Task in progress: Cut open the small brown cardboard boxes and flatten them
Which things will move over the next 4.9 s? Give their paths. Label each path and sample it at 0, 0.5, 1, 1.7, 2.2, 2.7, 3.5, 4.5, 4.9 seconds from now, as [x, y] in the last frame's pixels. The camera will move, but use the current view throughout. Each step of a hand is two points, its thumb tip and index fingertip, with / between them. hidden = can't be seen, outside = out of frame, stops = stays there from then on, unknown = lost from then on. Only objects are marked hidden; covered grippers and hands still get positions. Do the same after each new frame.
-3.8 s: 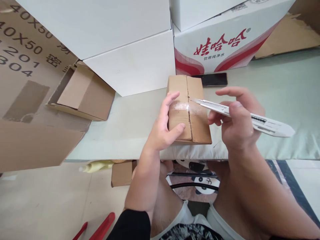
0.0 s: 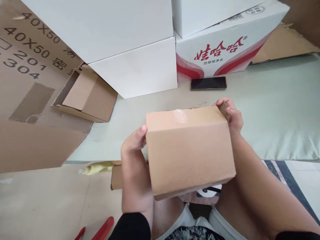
small brown cardboard box: [190, 152] [187, 140] [185, 130] [180, 113] [198, 93] [185, 92] [164, 112] outside [281, 48]

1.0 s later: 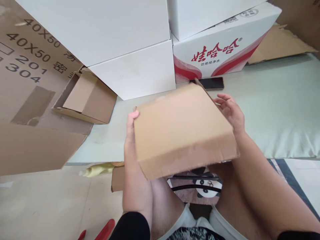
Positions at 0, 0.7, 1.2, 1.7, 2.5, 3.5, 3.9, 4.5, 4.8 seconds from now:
small brown cardboard box: [184, 130] [178, 114] [196, 94] [184, 93] [163, 113] outside [276, 48] stops
left hand: [137, 110]/[144, 112] [143, 107]/[151, 105] [166, 118]/[158, 101] [155, 111]/[153, 106] [136, 120]/[138, 116] [132, 106]/[143, 105] [136, 102]/[147, 102] [96, 117]/[107, 120] [62, 141]/[71, 141]
right hand: [224, 100]/[218, 98] [201, 115]/[208, 105] [218, 108]/[215, 105] [217, 106]/[214, 96] [207, 123]/[203, 106] outside [247, 86]/[251, 86] [192, 123]/[192, 125] [113, 125]/[110, 125]

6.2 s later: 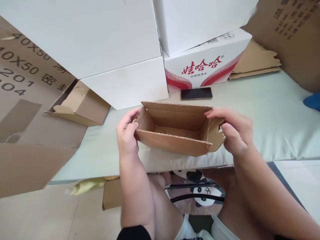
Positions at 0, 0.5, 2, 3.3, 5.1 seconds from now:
small brown cardboard box: [175, 130] [173, 126] [159, 115] hidden [142, 97]
white utility knife: [184, 141] [184, 141] [184, 141] [196, 113] [199, 127]
left hand: [137, 124]/[140, 110] [149, 121]/[149, 121] [135, 117]/[138, 114] unknown
right hand: [220, 123]/[206, 120] [205, 121]/[197, 113] [203, 123]/[191, 112] [195, 122]/[193, 112] [191, 131]/[189, 110]

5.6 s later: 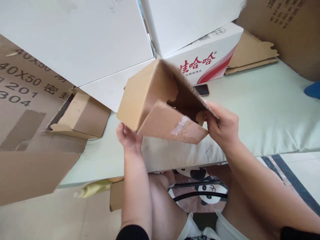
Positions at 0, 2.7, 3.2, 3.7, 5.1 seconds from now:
small brown cardboard box: [162, 103] [159, 124] [189, 163] [181, 128] hidden
right hand: [208, 112]/[197, 103] [212, 131]/[189, 117] [223, 115]/[206, 125] [205, 112]/[197, 112] unknown

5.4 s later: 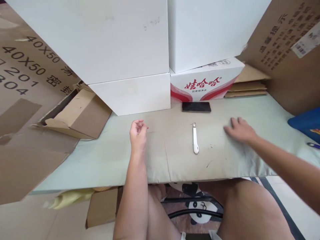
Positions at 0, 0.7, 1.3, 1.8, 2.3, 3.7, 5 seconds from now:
small brown cardboard box: [78, 113] [78, 113] [88, 119] [157, 159] [158, 150] [166, 151] [174, 129]
left hand: [146, 124]/[142, 122] [72, 146]/[78, 148] outside [125, 132]/[122, 130] [138, 132]/[132, 117] [162, 134]/[156, 124] [159, 126]/[166, 128]
right hand: [223, 119]/[228, 119] [132, 139]/[131, 138] [84, 140]/[90, 139] [178, 195]/[169, 196] [177, 175]/[177, 144] [186, 145]/[179, 143] [183, 158]/[183, 136]

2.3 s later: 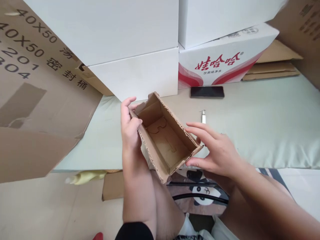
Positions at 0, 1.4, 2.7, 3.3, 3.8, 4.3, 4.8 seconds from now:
small brown cardboard box: [164, 137] [172, 139] [180, 116] [176, 120] [182, 122] [192, 122] [198, 123]
white utility knife: [203, 120] [203, 120] [203, 120] [203, 120] [204, 125] [262, 123] [255, 143]
left hand: [142, 116]/[135, 100] [169, 120]/[162, 109] [165, 112]/[172, 115] [175, 120]/[164, 101] [177, 124]/[173, 123] [182, 124]/[186, 123] [195, 127]/[199, 124]
right hand: [185, 162]/[185, 130] [194, 133]/[186, 131] [191, 145]/[192, 122] [185, 161]/[173, 142] [202, 133]/[202, 120] [247, 119]/[258, 123] [222, 130]/[221, 127]

